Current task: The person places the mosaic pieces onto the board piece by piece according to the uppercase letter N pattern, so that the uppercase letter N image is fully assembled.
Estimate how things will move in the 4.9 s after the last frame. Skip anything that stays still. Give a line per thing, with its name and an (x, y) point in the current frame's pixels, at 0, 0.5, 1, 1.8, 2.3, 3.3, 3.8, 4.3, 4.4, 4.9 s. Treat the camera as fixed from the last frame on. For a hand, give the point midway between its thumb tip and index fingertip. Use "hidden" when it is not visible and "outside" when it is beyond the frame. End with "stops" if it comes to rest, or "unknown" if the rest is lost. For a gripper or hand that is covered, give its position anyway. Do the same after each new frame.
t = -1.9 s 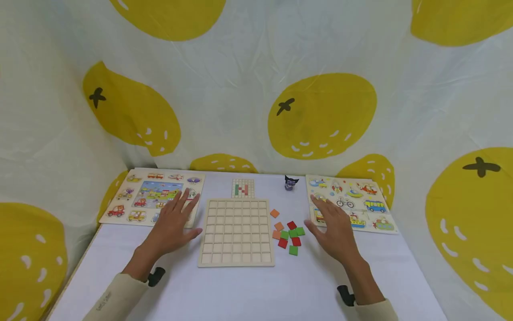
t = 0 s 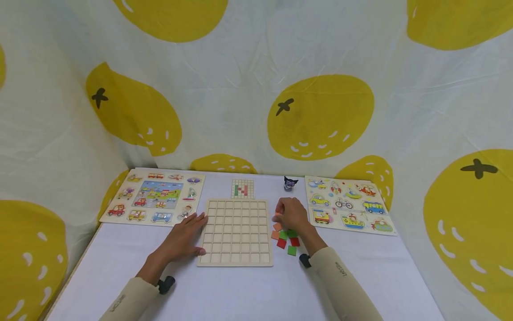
orange square tile: (269, 212) (267, 212) (250, 212) (245, 212) (245, 212) (246, 214) (246, 220) stops
right hand: (279, 217) (271, 211) (256, 211) (251, 212) (252, 212) (253, 212) (251, 219) (260, 219) (266, 221) (280, 229)

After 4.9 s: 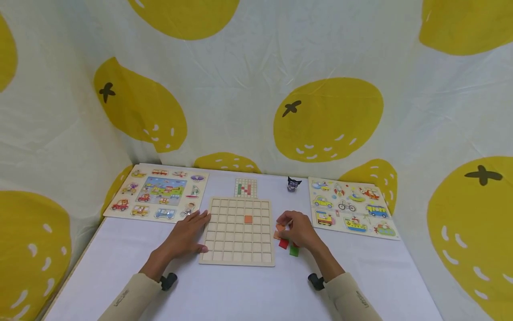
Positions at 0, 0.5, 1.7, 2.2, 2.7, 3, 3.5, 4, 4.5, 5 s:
orange square tile: (281, 227) (282, 227) (254, 226) (249, 227) stops
orange square tile: (277, 235) (277, 235) hidden hidden hidden hidden (278, 235) (279, 235) (264, 237) (250, 237)
right hand: (283, 229) (285, 227) (260, 226) (254, 227) (259, 227) (277, 227) (280, 237) (281, 235) (268, 237) (255, 237)

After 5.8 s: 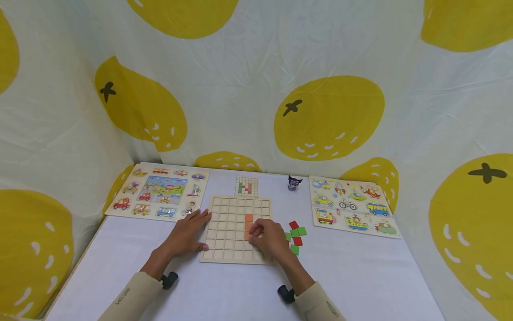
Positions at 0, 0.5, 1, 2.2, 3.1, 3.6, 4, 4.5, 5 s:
red square tile: (284, 245) (284, 245) (285, 243) (265, 247) (248, 245) stops
right hand: (255, 238) (279, 234) (289, 245) (269, 243) (254, 246) (276, 229) (295, 222) (297, 225) (296, 227)

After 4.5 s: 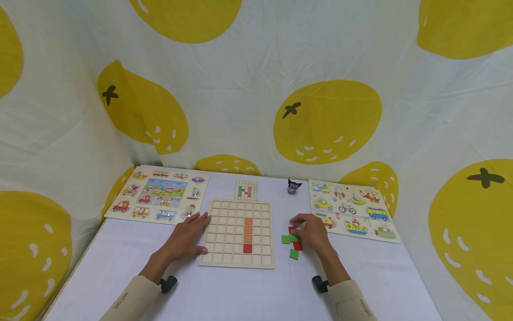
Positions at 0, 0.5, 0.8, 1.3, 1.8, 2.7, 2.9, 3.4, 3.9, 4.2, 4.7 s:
red square tile: (293, 229) (292, 231) (282, 230) (255, 237) (244, 238) (238, 238) stops
right hand: (296, 229) (296, 231) (287, 229) (262, 237) (250, 238) (253, 238) (271, 239) (306, 246) (302, 248) (304, 249) (292, 242)

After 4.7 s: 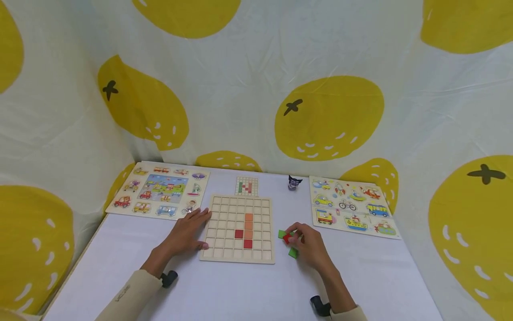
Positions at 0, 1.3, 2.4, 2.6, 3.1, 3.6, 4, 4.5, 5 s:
red square tile: (289, 239) (237, 230) (231, 225) stops
green square tile: (282, 235) (282, 235) (282, 235) (282, 234) (282, 234) (280, 233) (279, 234) (279, 232) (261, 228)
right hand: (293, 237) (243, 230) (246, 222) (259, 222) (289, 233) (287, 234) (287, 234) (285, 230) (268, 227)

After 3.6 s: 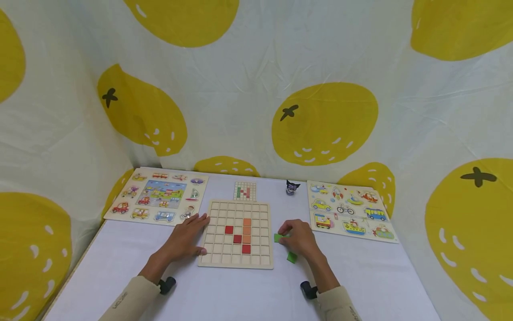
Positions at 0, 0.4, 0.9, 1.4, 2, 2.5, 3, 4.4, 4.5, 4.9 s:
green square tile: (278, 238) (277, 239) (277, 236) (259, 233) (233, 229) (224, 226) (221, 222) stops
right hand: (285, 239) (285, 239) (283, 235) (266, 232) (239, 226) (231, 223) (228, 220) (292, 239) (292, 239) (288, 241)

